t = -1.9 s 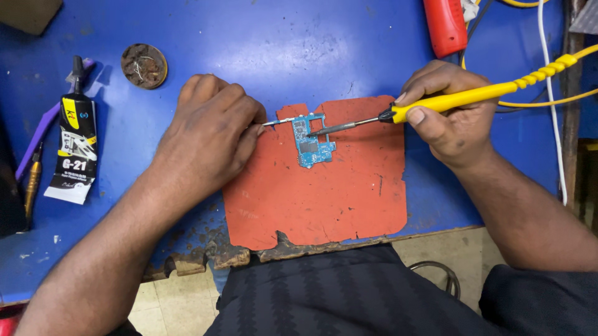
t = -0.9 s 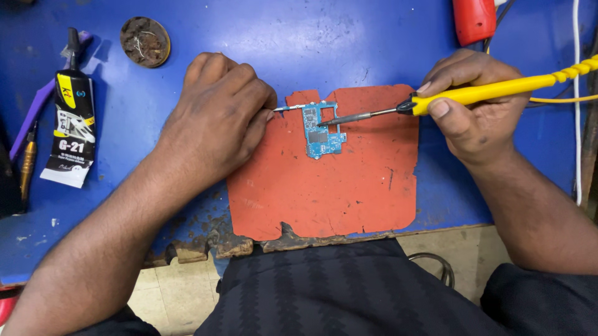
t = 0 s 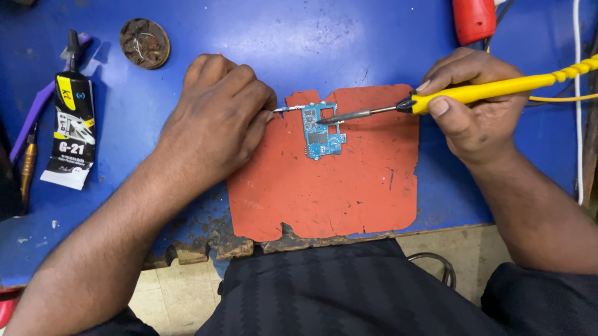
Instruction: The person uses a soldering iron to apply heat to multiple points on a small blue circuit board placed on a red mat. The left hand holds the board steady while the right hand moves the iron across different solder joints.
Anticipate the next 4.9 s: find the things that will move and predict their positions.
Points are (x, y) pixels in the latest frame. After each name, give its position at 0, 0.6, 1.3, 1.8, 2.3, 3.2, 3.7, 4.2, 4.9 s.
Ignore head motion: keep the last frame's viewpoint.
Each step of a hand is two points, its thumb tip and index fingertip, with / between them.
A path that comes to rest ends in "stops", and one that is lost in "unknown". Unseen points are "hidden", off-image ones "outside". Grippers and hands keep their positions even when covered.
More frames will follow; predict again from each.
yellow soldering iron: (464, 94) (463, 95) (462, 98) (460, 101) (460, 100) (453, 99) (453, 102) stops

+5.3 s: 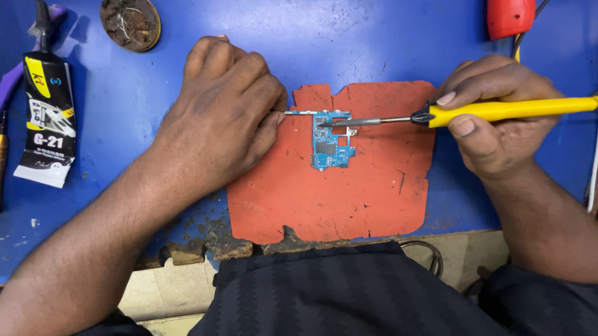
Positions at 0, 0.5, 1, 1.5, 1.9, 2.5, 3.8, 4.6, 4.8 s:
yellow soldering iron: (483, 112) (481, 114) (483, 113) (487, 118) (489, 115) (494, 112) (497, 110) (492, 113) (490, 112)

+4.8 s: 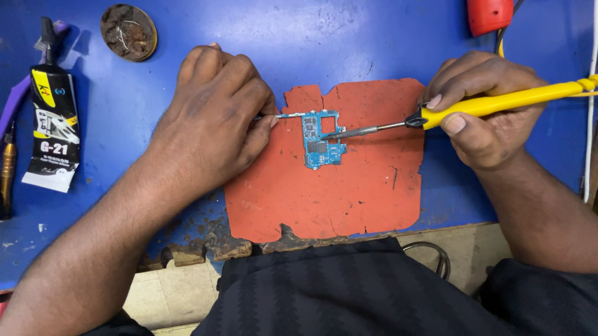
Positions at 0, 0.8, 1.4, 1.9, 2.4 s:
right hand: (445, 117)/(442, 100) (440, 116)/(436, 100) stops

